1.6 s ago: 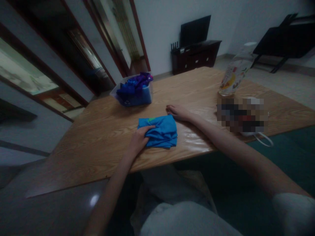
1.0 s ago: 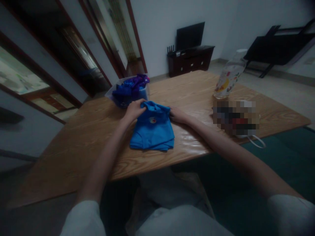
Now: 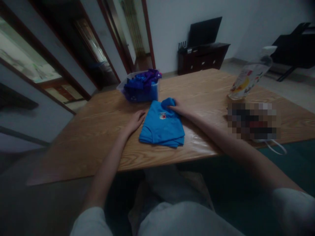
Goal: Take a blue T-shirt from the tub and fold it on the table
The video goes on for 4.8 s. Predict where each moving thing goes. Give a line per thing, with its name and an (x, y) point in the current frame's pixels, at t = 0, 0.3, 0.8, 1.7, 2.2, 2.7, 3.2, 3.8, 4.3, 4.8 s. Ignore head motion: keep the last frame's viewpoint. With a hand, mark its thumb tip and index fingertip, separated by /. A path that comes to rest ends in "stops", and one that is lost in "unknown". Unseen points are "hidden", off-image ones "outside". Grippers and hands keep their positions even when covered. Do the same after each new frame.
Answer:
blue T-shirt: (162, 125) (162, 124) (161, 132) (161, 127) (161, 125) (161, 125) (161, 124) (161, 132) stops
right hand: (166, 107)/(166, 102) (165, 105)/(164, 102) (159, 134)/(155, 133) unknown

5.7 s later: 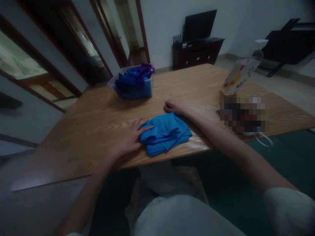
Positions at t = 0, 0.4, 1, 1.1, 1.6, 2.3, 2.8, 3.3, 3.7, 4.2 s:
blue T-shirt: (165, 133) (174, 133) (162, 109) (163, 108) (161, 110) (152, 110) stops
left hand: (143, 141)/(154, 127) (172, 153)/(179, 135) (171, 120)/(164, 108) (171, 117)/(166, 107) (150, 104)/(151, 111) (127, 111)/(126, 110) (131, 113)/(130, 112) stops
right hand: (164, 108)/(166, 109) (164, 103)/(168, 106) (169, 98)/(168, 100) (168, 99)/(168, 101) (168, 96)/(167, 96) (167, 101)/(165, 99) stops

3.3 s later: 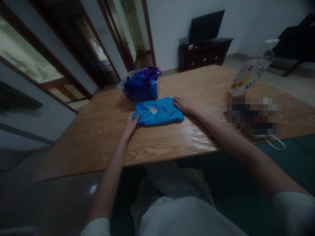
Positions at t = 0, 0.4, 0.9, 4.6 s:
right hand: (173, 103)/(171, 101) (173, 103)/(171, 101) (173, 103)/(171, 101) (165, 111)/(163, 107)

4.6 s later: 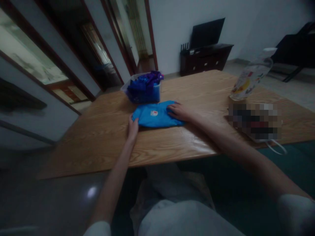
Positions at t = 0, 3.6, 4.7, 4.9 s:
blue T-shirt: (157, 115) (171, 110) (163, 117) (162, 117)
left hand: (137, 118)/(135, 114) (161, 113)/(160, 109) (158, 113)/(155, 116) (157, 113)/(154, 117)
right hand: (167, 114)/(165, 110) (175, 100)/(170, 104) (168, 114)/(168, 112) (167, 114)/(168, 112)

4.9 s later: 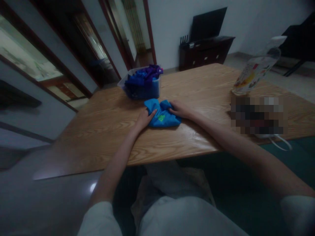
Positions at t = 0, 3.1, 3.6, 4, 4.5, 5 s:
right hand: (167, 111)/(167, 109) (167, 117)/(165, 115) (169, 117)/(164, 114) (165, 106)/(163, 106) (164, 110)/(164, 98) (166, 109)/(166, 106)

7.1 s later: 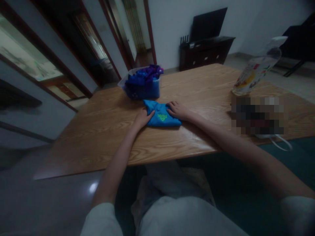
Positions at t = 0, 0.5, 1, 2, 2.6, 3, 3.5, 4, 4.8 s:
left hand: (156, 110)/(152, 110) (156, 110)/(152, 111) (155, 110)/(152, 111) (154, 110)/(151, 109) (156, 116)/(165, 111) (156, 117)/(164, 110) (155, 117)/(163, 110) (149, 108)/(149, 108) (151, 111)/(151, 108)

